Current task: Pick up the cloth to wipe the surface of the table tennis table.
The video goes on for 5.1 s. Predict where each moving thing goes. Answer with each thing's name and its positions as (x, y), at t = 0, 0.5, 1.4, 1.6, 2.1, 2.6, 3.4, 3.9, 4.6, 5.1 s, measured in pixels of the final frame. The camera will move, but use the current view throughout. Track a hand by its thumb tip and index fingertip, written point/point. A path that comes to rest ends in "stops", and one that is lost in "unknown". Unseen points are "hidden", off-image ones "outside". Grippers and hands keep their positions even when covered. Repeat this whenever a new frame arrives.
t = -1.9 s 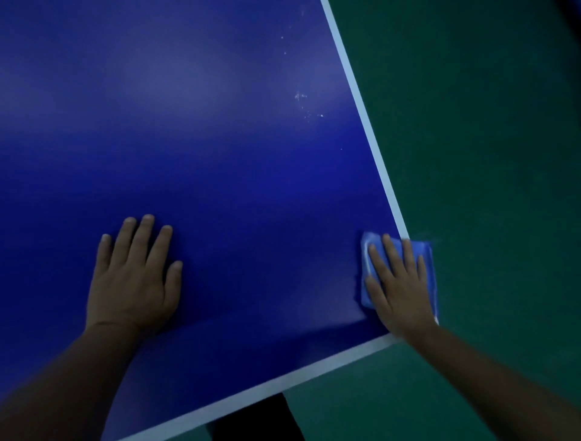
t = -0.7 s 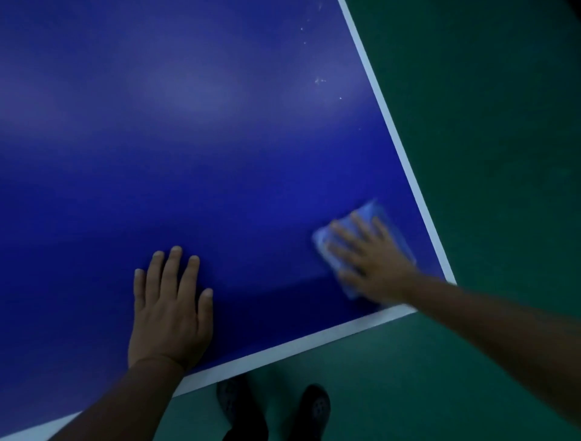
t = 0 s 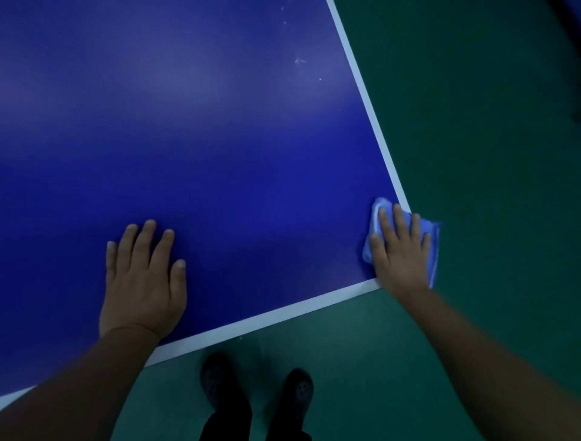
folded blue cloth: (402, 243) (392, 240) (428, 193) (321, 247) (290, 248) (242, 285) (296, 200) (379, 241) (365, 147) (306, 156)
left hand: (178, 259)/(163, 234) (177, 258)/(161, 232) (178, 258)/(162, 233) (178, 259)/(162, 232) (177, 260)/(163, 232) (98, 324)/(79, 297) (109, 321)/(88, 297) (159, 303)/(133, 275) (275, 211)/(250, 195) (274, 211)/(250, 195)
right hand: (378, 233)/(388, 207) (363, 229)/(378, 206) (432, 198)/(424, 185) (312, 259)/(299, 236) (268, 248)/(261, 228) (218, 305)/(199, 275) (259, 197)/(268, 168) (349, 239)/(350, 213) (342, 160)/(333, 134) (289, 168)/(272, 146)

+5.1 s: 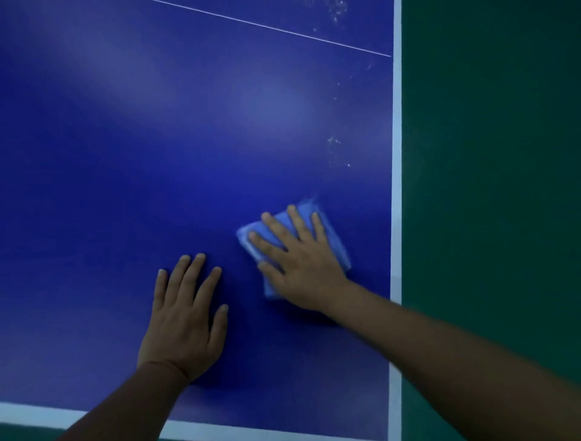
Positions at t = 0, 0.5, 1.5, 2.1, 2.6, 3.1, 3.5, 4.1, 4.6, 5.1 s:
folded blue cloth: (293, 248) (373, 259) (367, 326) (336, 229) (366, 107) (362, 129) (200, 190) (294, 170) (367, 184) (363, 95)
left hand: (223, 303)/(214, 270) (223, 306)/(212, 271) (220, 305)/(212, 270) (235, 266)/(209, 254) (248, 248)/(214, 237) (243, 249)/(211, 236) (236, 253)/(200, 250) (247, 250)/(221, 237) (252, 245)/(222, 237) (330, 168)/(296, 168)
right hand: (267, 256)/(261, 225) (340, 262)/(342, 231) (333, 325)/(335, 287) (300, 235)/(298, 201) (340, 106)/(338, 87) (333, 140)/(325, 120) (180, 212)/(154, 193) (280, 184)/(259, 167) (350, 198)/(328, 182) (347, 106)/(329, 92)

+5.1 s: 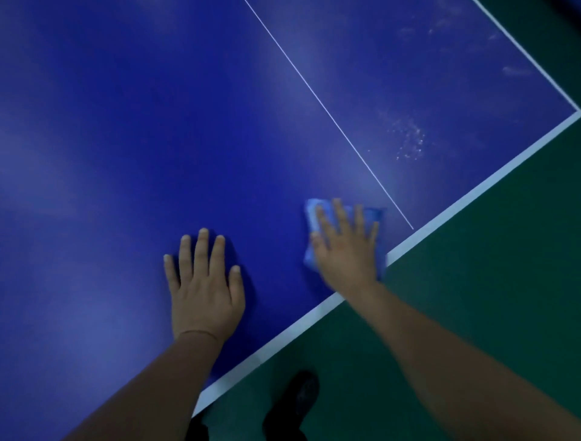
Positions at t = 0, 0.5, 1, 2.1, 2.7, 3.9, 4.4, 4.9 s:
folded blue cloth: (345, 238) (368, 202) (265, 147) (341, 251) (400, 220) (422, 111) (435, 98) (463, 124)
left hand: (233, 267)/(216, 239) (233, 267)/(220, 240) (234, 266)/(220, 240) (235, 266)/(219, 239) (236, 266)/(220, 239) (337, 206)/(309, 188) stops
right hand: (319, 233)/(323, 208) (342, 197)/(346, 174) (241, 146)/(243, 123) (318, 253)/(314, 224) (376, 212)/(380, 188) (403, 105)/(408, 89) (416, 93)/(419, 77) (440, 118)/(446, 102)

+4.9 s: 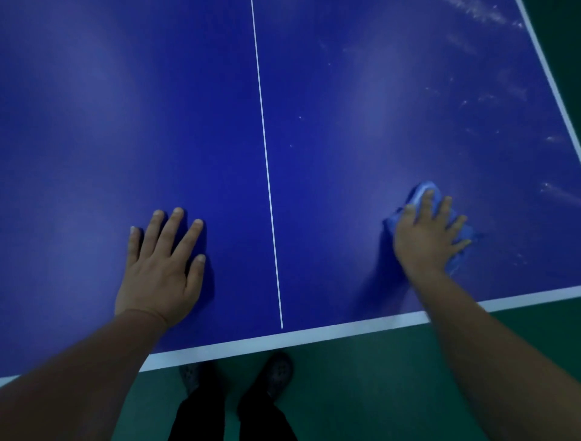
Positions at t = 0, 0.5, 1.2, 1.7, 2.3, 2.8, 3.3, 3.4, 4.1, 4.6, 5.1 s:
folded blue cloth: (430, 227) (449, 263) (347, 249) (317, 192) (285, 123) (336, 118) (240, 98) (250, 83) (381, 68) (396, 82) (419, 59)
left hand: (198, 256)/(192, 222) (196, 256)/(190, 221) (196, 255)/(189, 219) (214, 183)/(197, 151) (216, 159)/(199, 139) (216, 161)/(198, 141) (215, 164)/(198, 142) (215, 164)/(198, 142) (217, 165)/(199, 141) (218, 163)/(198, 143) (303, 170)/(283, 146)
right hand: (403, 208)/(425, 192) (425, 240)/(446, 223) (313, 239)/(325, 208) (286, 189)/(291, 163) (264, 118)/(267, 93) (316, 112)/(324, 90) (207, 89)/(214, 67) (225, 76)/(230, 51) (361, 60)/(376, 42) (373, 74)/(383, 55) (396, 51)/(402, 33)

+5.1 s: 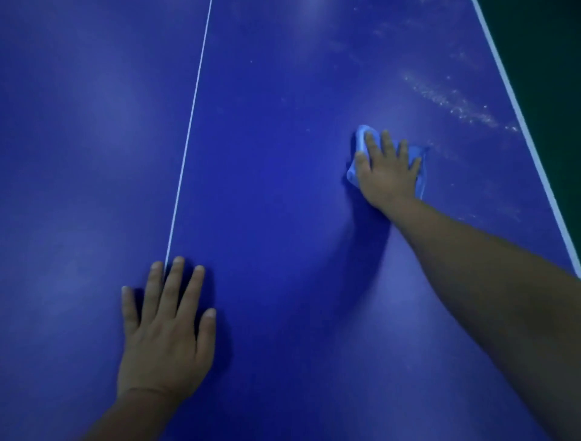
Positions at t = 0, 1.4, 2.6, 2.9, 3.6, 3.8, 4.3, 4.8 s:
folded blue cloth: (388, 166) (405, 189) (359, 407) outside outside outside outside outside
left hand: (208, 313)/(194, 272) (208, 308)/(196, 271) (168, 432)/(157, 367) outside outside outside outside outside
right hand: (360, 155)/(371, 134) (372, 181)/(383, 158) (320, 399)/(329, 353) outside/(229, 398) outside/(322, 436) (408, 438)/(437, 406) outside/(429, 414) outside/(403, 418)

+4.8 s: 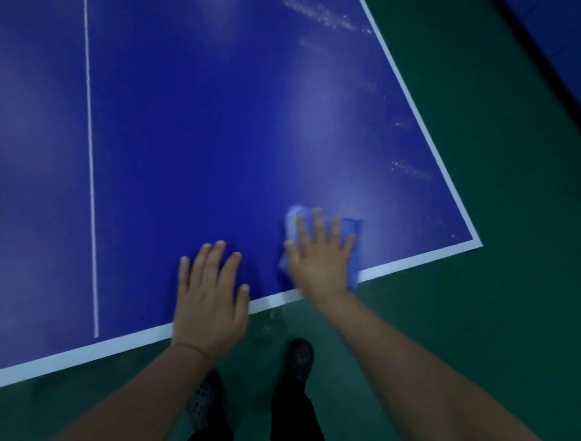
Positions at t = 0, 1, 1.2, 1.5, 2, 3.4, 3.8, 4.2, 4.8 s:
folded blue cloth: (320, 248) (337, 221) (347, 174) (353, 184) (362, 183) (425, 168) (460, 219) (387, 223) (454, 220)
left hand: (246, 283)/(235, 258) (293, 260)/(269, 238) (293, 260)/(266, 238) (293, 259)/(267, 238) (291, 265)/(266, 240) (344, 251)/(321, 235) stops
right hand: (291, 241)/(301, 215) (308, 223)/(306, 199) (333, 174)/(330, 154) (327, 185)/(327, 162) (338, 194)/(334, 170) (404, 164)/(403, 146) (436, 218)/(431, 198) (372, 232)/(360, 208) (425, 215)/(425, 195)

